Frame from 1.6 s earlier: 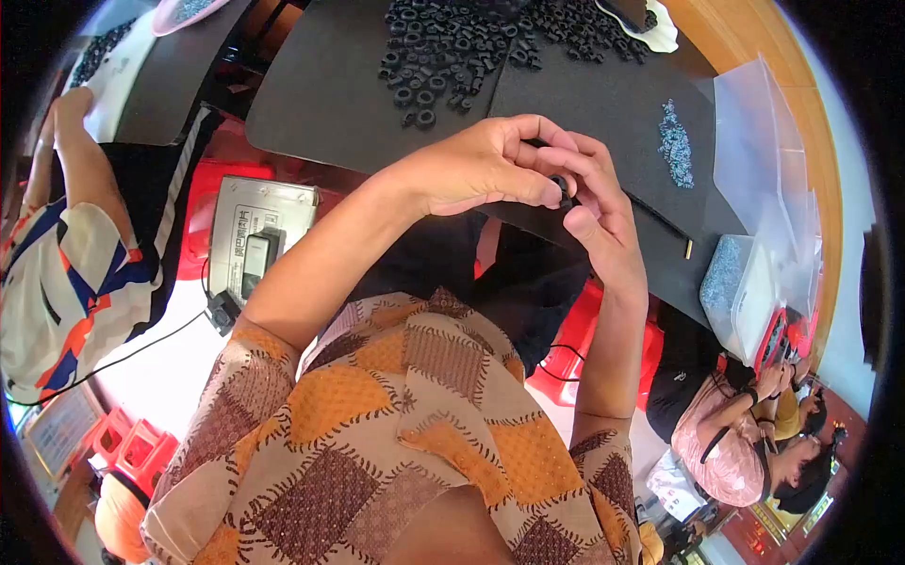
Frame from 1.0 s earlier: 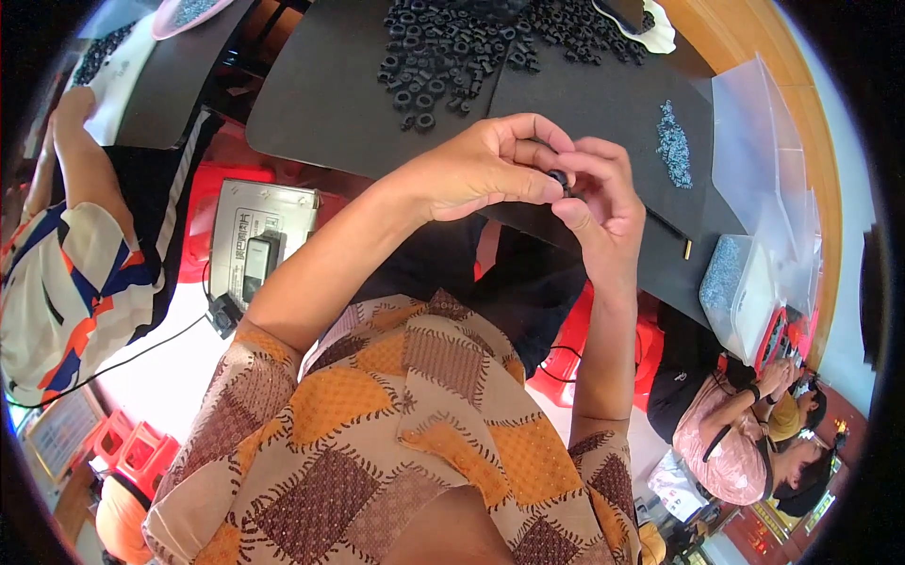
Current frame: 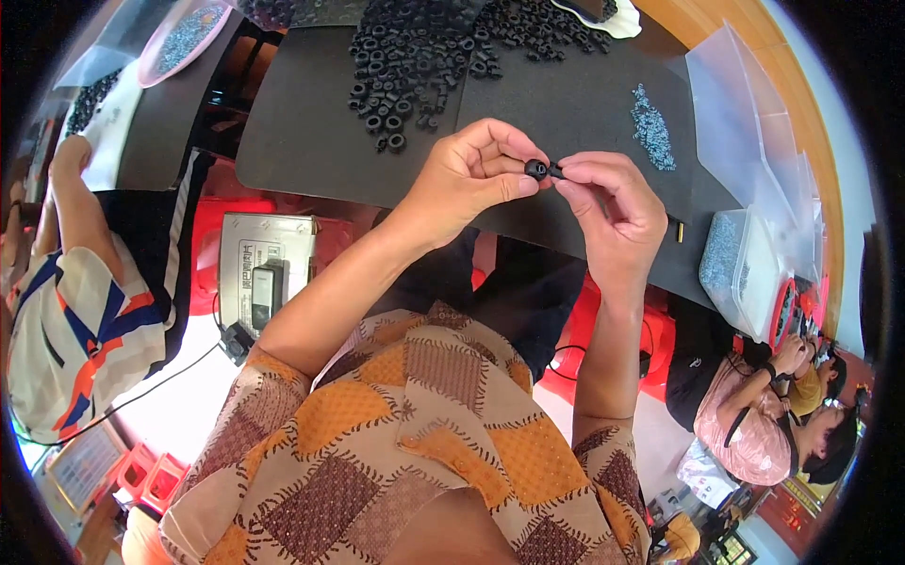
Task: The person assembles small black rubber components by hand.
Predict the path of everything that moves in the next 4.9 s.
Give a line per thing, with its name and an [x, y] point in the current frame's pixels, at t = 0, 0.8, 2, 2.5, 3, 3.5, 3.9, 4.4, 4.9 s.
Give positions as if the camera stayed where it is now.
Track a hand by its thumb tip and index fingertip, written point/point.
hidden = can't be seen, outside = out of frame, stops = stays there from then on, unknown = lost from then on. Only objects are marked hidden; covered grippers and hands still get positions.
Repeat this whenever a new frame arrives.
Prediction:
small black rubber ring component: [539, 169] [542, 178] [555, 191] stops
left hand: [533, 184]/[532, 155] [535, 189]/[532, 167] [541, 199]/[546, 181] [539, 205]/[549, 186] [539, 209]/[545, 193] [543, 204]/[549, 186] stops
right hand: [563, 182]/[569, 170] [558, 191]/[561, 179] [557, 200]/[567, 191] [554, 207]/[568, 197] [554, 208]/[565, 198] [562, 199]/[565, 189] stops

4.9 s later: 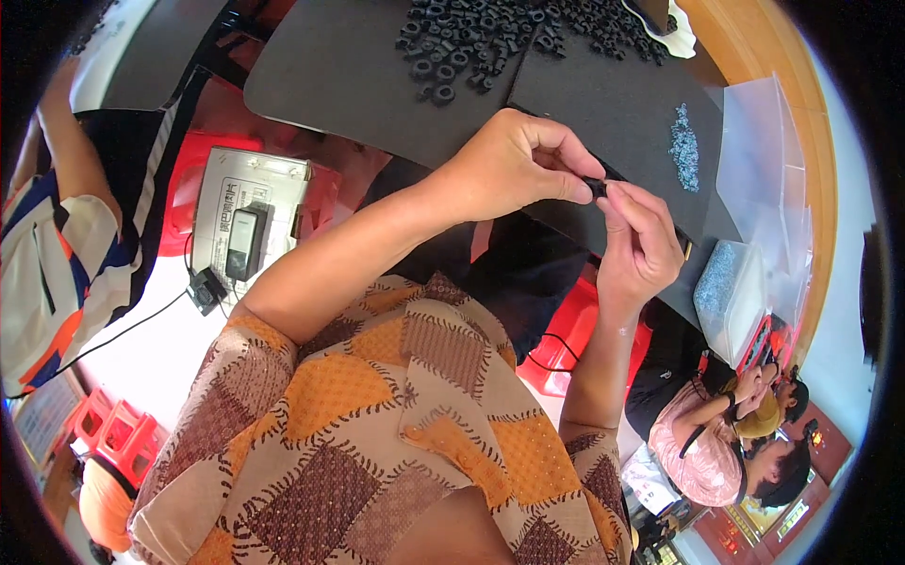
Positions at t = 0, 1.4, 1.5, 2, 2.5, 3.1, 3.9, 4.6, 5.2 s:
small black rubber ring component: [595, 188] [583, 184] [584, 191] [588, 216] [587, 226] [595, 227] [587, 229] [588, 212] [594, 183]
left hand: [580, 194]/[588, 178] [581, 195]/[585, 182] [580, 200]/[584, 188] [583, 227]/[591, 216] [578, 240]/[592, 227] [588, 247]/[600, 219] [574, 248]/[593, 220] [577, 230]/[592, 209] [585, 205]/[600, 176]
right hand: [607, 195]/[610, 186] [592, 199]/[602, 187] [593, 203]/[602, 193] [608, 230]/[598, 173] [618, 235]/[563, 165] [627, 240]/[583, 168] [606, 239]/[580, 175] [614, 226]/[588, 167] [633, 199]/[592, 134]

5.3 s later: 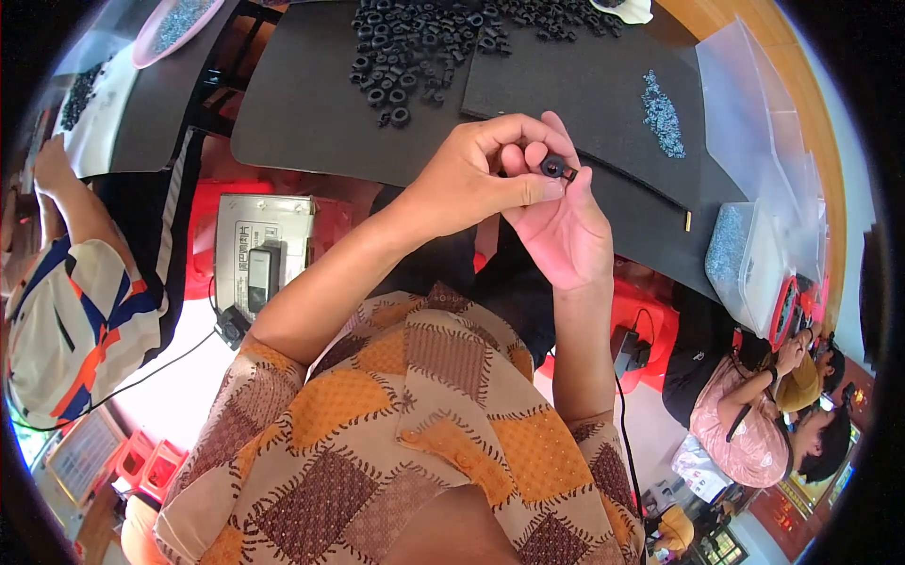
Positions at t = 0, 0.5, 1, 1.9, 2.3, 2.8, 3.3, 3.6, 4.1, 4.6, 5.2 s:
small black rubber ring component: [556, 167] [557, 166] [553, 173] hidden hidden hidden hidden [542, 187] [546, 186] stops
left hand: [553, 188]/[562, 159] [560, 188]/[566, 157] [549, 193]/[558, 171] [523, 184]/[529, 175] [530, 183]/[540, 172] [536, 189]/[544, 175] [545, 196]/[550, 176] [543, 198]/[550, 181] [545, 201]/[554, 187] [542, 194]/[556, 178] [538, 185]/[554, 176]
right hand: [596, 172]/[547, 120] [600, 177]/[548, 116] [576, 185]/[549, 132] [535, 175]/[557, 174] [536, 175]/[551, 171] [540, 181]/[547, 178] [544, 182]/[548, 183] [550, 189]/[552, 192] [556, 197]/[557, 200] [557, 194]/[558, 192] [557, 199]/[561, 181]

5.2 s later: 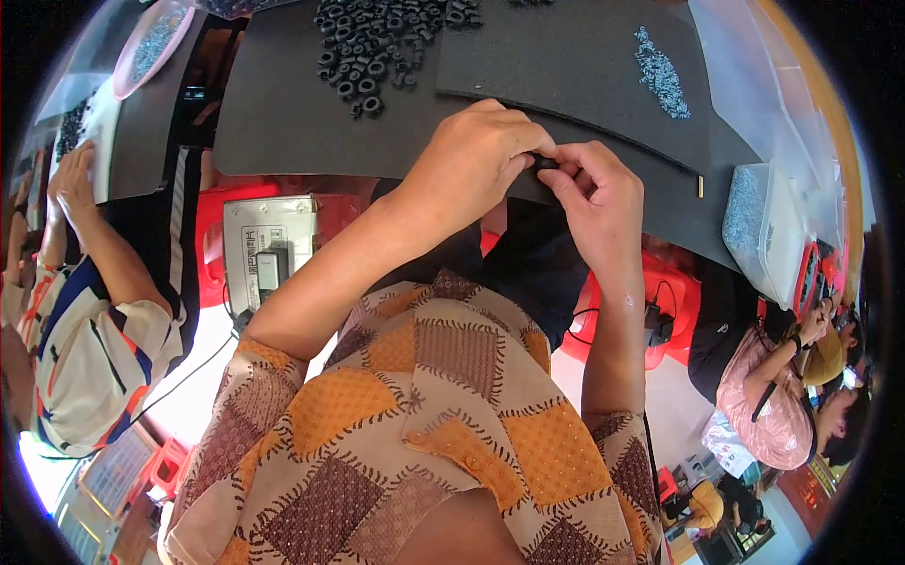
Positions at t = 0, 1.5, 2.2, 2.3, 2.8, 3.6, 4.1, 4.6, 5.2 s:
left hand: [529, 161]/[544, 149] [533, 165]/[542, 137] [522, 162]/[537, 125] [528, 159]/[538, 122] [529, 151]/[533, 129] [531, 172]/[536, 153] stops
right hand: [552, 173]/[554, 154] [551, 167]/[554, 151] [545, 162]/[544, 142] [547, 160]/[544, 140] [540, 159]/[543, 141] [555, 164]/[552, 147] [547, 165]/[546, 149] stops

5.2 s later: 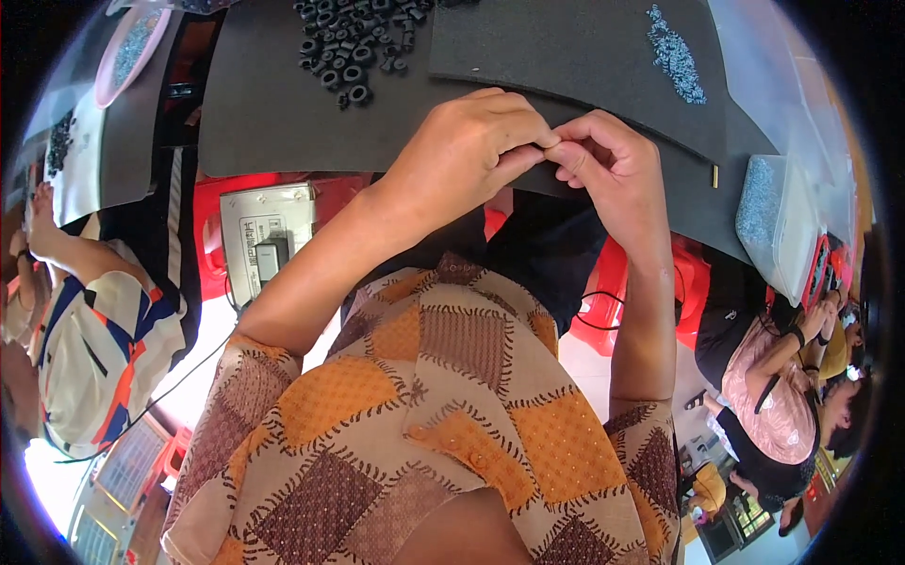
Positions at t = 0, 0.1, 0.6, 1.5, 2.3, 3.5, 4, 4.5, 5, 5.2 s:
small black rubber ring component: hidden hidden [548, 123] [546, 139] [545, 141] [532, 144] [532, 149] [523, 150] hidden hidden
left hand: [534, 157]/[545, 142] [535, 157]/[544, 142] [548, 141]/[546, 119] [525, 123]/[543, 111] [531, 139]/[538, 120] [522, 152]/[526, 136] [520, 157]/[528, 139] [521, 157]/[528, 141] [524, 151]/[530, 135] [519, 156]/[525, 143]
right hand: [554, 147]/[554, 142] [554, 149]/[553, 142] [563, 158]/[577, 109] [540, 157]/[558, 143] [538, 159]/[558, 146] [528, 152]/[549, 130] [539, 157]/[547, 127] [539, 157]/[545, 136] [539, 140]/[536, 137] [534, 149]/[535, 144]

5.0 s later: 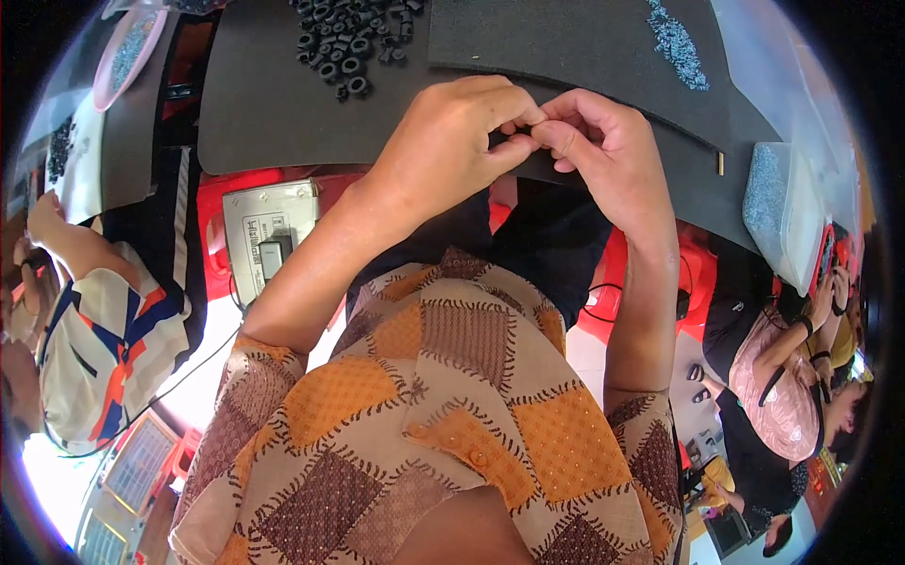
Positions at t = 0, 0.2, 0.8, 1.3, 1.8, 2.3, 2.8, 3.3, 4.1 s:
small black rubber ring component: hidden hidden hidden hidden hidden [530, 125] [566, 91] [569, 100] hidden
left hand: [523, 139]/[530, 123] [519, 145]/[524, 131] [522, 150]/[525, 136] [518, 156]/[525, 138] [515, 152]/[522, 136] [519, 138]/[521, 118] [551, 99]/[554, 86] [555, 92]/[561, 88] [453, 26]/[451, 7]
right hand: [539, 127]/[535, 125] [534, 136]/[535, 133] [532, 144]/[539, 145] [532, 147]/[540, 148] [529, 146]/[540, 147] [532, 149]/[539, 122] [570, 115]/[580, 98] [581, 115]/[584, 102] unknown

